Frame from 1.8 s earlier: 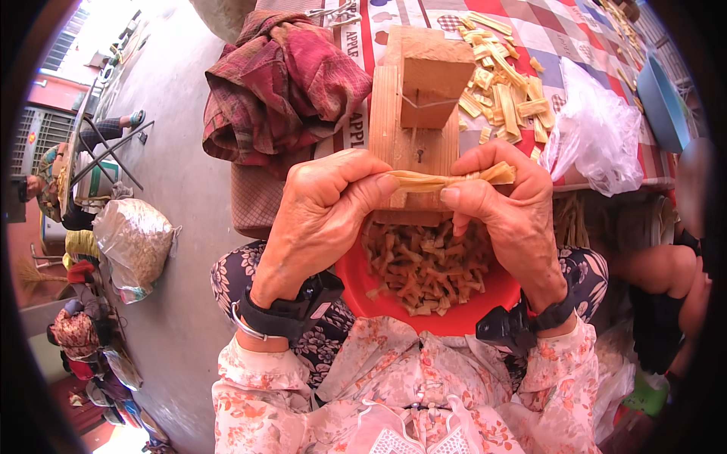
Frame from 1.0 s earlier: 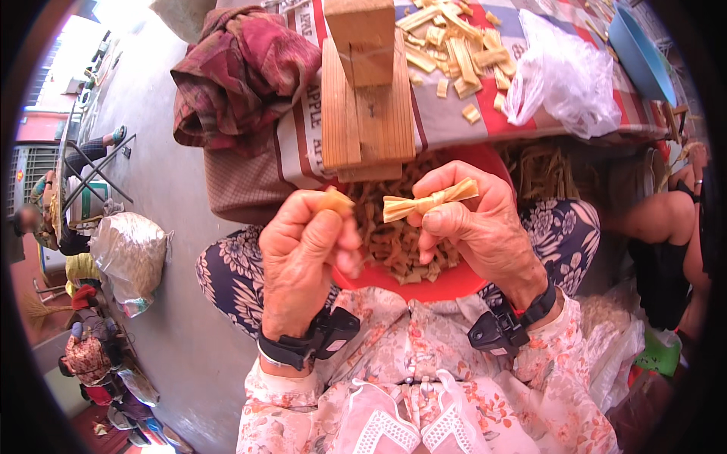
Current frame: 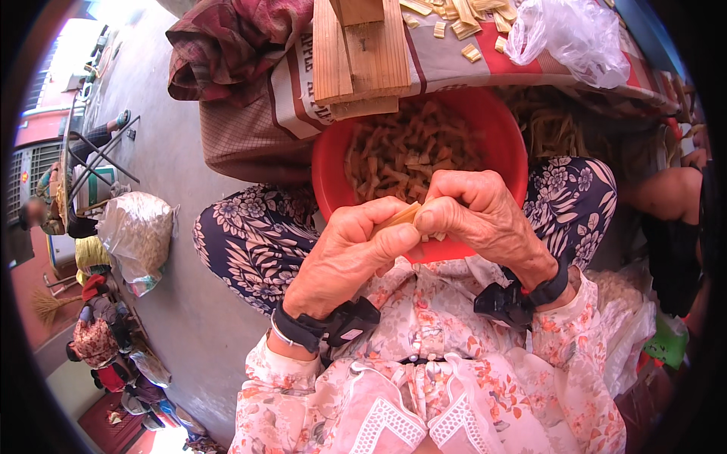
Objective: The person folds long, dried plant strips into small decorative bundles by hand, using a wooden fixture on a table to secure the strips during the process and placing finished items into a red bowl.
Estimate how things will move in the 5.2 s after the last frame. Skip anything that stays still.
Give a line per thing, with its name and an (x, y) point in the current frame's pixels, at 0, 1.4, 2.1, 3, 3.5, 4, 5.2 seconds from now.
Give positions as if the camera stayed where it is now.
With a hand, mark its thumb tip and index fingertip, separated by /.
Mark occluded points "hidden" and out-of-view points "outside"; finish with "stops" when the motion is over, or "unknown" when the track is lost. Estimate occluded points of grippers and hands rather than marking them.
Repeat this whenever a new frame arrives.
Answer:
short yellow strip piece: (401, 217) (442, 101) hidden hidden hidden hidden hidden
bunch of long yellow strips: hidden hidden (568, 149) (568, 149) (568, 149) (544, 166) (559, 156)
left hand: (417, 228)/(428, 230) (393, 207)/(409, 217) (381, 200)/(386, 209) (398, 205)/(403, 209) (370, 194)/(378, 197) (387, 207)/(389, 214) (392, 196)/(395, 200)
right hand: (418, 214)/(432, 229) (477, 103)/(467, 111) (582, 204)/(582, 203) (547, 197)/(549, 198) (584, 181)/(588, 183) (529, 178)/(535, 187) (546, 181)/(546, 178)

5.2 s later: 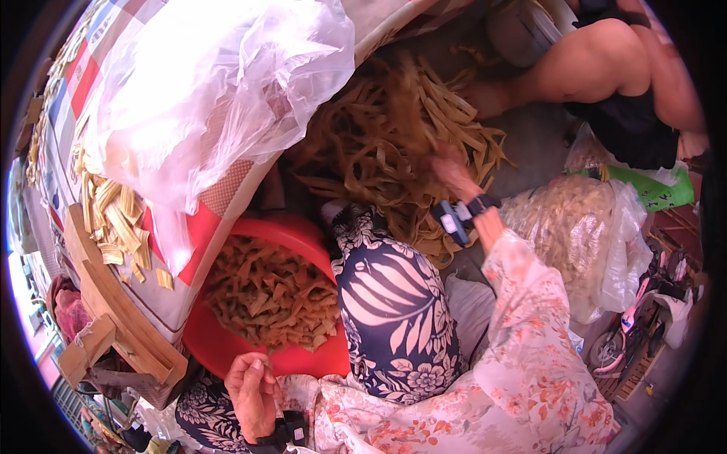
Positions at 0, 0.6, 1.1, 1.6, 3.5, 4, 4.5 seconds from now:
bunch of long yellow strips: (411, 127) (488, 171) hidden outside outside hidden (205, 411)
left hand: (257, 361)/(263, 360) (248, 377)/(255, 374) outside outside unknown
right hand: (418, 162)/(417, 154) (507, 149)/(499, 136) unknown

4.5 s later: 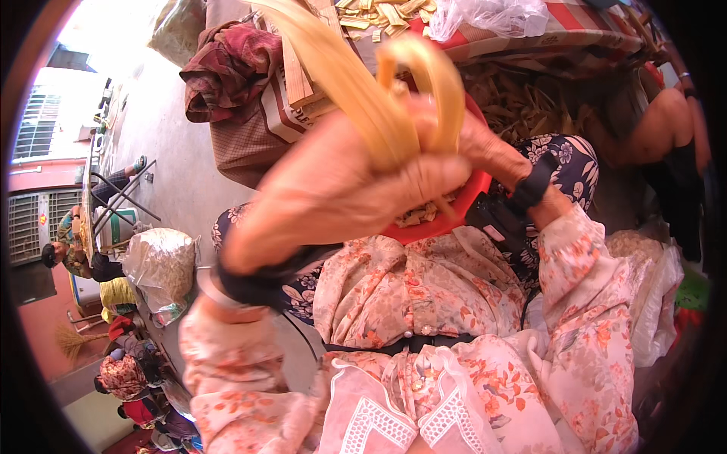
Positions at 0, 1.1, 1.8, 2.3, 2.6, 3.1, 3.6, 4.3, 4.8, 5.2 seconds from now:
bunch of long yellow strips: (381, 108) (361, 205) (340, 159) (407, 195) (411, 202) (374, 177) (368, 151) stops
long yellow plant strip: hidden hidden hidden hidden hidden hidden (354, 153) (379, 215) (364, 222) (389, 217)
left hand: (453, 192)/(452, 175) (346, 227)/(363, 225) (332, 236)/(330, 257) (399, 208)/(387, 176) (402, 207)/(400, 178) (377, 193)/(361, 182) (339, 175)/(348, 179) (308, 213)/(325, 217) (318, 219)/(326, 221) (378, 230)/(374, 220)
right hand: (429, 124)/(412, 116) (409, 236)/(395, 221) (387, 171)/(377, 156) (422, 199)/(409, 171) (426, 201)/(424, 170) (411, 192)/(405, 175) (432, 200)/(431, 195) (486, 187)/(408, 161) (427, 225)/(417, 231) (393, 234)/(412, 219)

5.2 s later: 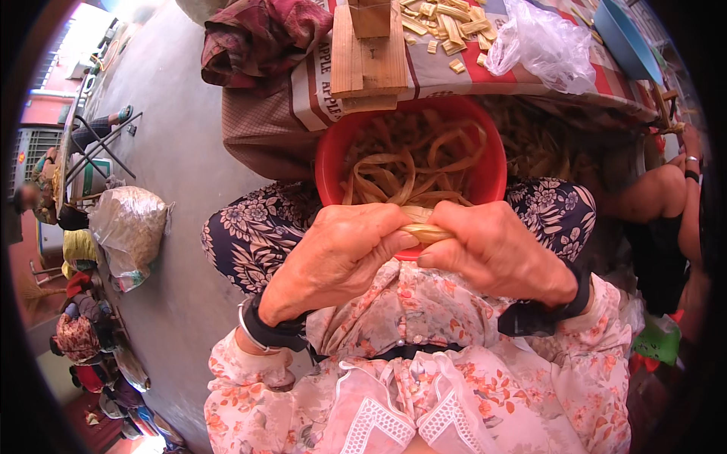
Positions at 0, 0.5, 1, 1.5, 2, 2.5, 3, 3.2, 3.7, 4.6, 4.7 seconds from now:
long yellow plant strip: (420, 232) (413, 224) (398, 180) (383, 175) (377, 180) (391, 214) (401, 198) (397, 199) (399, 217) (425, 219) (426, 223)
left hand: (410, 243)/(407, 232) (388, 236)/(384, 238) (372, 206)/(377, 216) (381, 186)/(396, 195) (367, 186)/(383, 180) (390, 217)/(395, 214) (398, 205)/(406, 194) (393, 205)/(403, 194) (403, 225)/(405, 222) (406, 238)/(410, 253) (404, 242)/(408, 257)
right hand: (422, 248)/(439, 236) (440, 215)/(446, 250) (452, 144)/(417, 150) (398, 216)/(389, 185) (404, 200)/(404, 198) (409, 213)/(401, 199) (421, 194)/(414, 186) (420, 192)/(423, 188) (412, 225)/(426, 229) (404, 247)/(410, 227) (405, 251)/(411, 231)

